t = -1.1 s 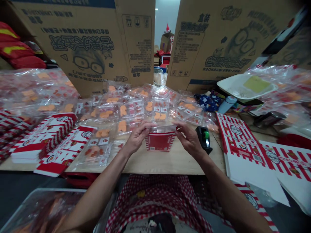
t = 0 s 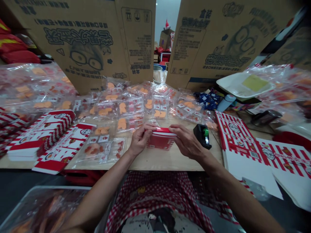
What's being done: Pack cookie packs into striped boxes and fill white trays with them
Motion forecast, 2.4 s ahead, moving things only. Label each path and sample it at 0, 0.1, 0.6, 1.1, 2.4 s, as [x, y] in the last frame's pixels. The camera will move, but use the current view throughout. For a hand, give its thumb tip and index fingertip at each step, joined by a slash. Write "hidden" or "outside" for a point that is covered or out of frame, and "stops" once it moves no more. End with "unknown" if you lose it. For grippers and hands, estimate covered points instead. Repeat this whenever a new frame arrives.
red-and-white striped box: [161, 138] [161, 138] [164, 137] [163, 137] [174, 138]
left hand: [151, 131]/[156, 131] [152, 131]/[156, 131] [160, 130]/[163, 129] [161, 133]/[163, 131] [170, 134]/[171, 136]
right hand: [174, 137]/[168, 132] [175, 137]/[167, 131] [177, 133]/[176, 131] [180, 134]/[175, 136] [207, 148]/[206, 151]

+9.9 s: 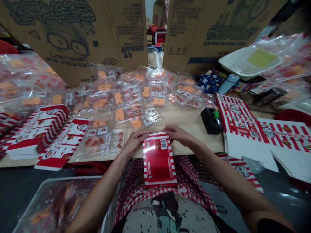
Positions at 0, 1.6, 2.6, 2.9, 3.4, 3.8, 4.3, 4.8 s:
red-and-white striped box: [159, 160] [165, 123] [166, 122] [163, 127] [161, 128] [159, 128] [152, 146] [154, 145]
left hand: [151, 134]/[152, 133] [154, 124]/[157, 122] [158, 130]/[163, 127] [156, 127]/[156, 126] [155, 132]/[156, 125] [155, 129]/[162, 123] [129, 154]/[137, 148] [141, 170]/[153, 156]
right hand: [165, 134]/[164, 134] [208, 126]/[209, 127] unknown

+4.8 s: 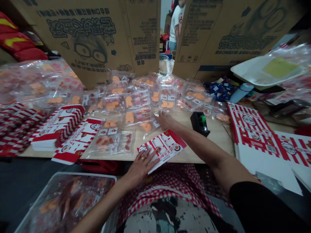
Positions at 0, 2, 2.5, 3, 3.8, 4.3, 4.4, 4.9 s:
red-and-white striped box: [161, 149] [153, 142] [150, 143] [153, 143] [153, 128] [153, 128] [154, 129] [161, 131]
clear cookie pack: [151, 124] [204, 153] [192, 156] [187, 146] [163, 98] [145, 118] [150, 121] [162, 127]
left hand: [147, 172]/[160, 160] [160, 158]/[169, 137] [155, 160]/[164, 137] [161, 160]/[167, 136] [157, 129]/[142, 109] [138, 117]/[143, 118] [141, 117]/[143, 117] [149, 128]/[148, 127]
right hand: [164, 127]/[154, 116] [206, 148]/[190, 139] [190, 150]/[175, 138] unknown

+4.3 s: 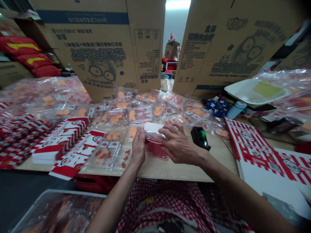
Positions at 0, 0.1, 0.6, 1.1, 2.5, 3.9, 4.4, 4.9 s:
red-and-white striped box: [157, 142] [157, 143] [163, 146] [166, 142] [166, 149] [178, 146] stops
clear cookie pack: [155, 137] [156, 137] [164, 142] [167, 139] hidden hidden hidden hidden
left hand: [143, 132]/[147, 132] [146, 131]/[147, 132] [153, 143]/[152, 141] [154, 139]/[149, 140] [161, 141]/[160, 139] [181, 144]/[182, 143] [176, 145]/[181, 145] [174, 149]/[182, 148]
right hand: [165, 147]/[154, 139] [169, 148]/[157, 140] [180, 148]/[173, 143] [184, 143]/[184, 133] [180, 141]/[172, 141] [210, 143]/[211, 146] [198, 153]/[195, 152] [179, 149]/[180, 134]

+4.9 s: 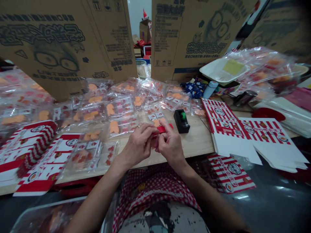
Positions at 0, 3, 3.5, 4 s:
red-and-white striped box: [159, 135] outside stops
left hand: [152, 137]/[158, 134] [71, 170]/[60, 159] [55, 167]/[58, 166] [40, 155]/[40, 161]

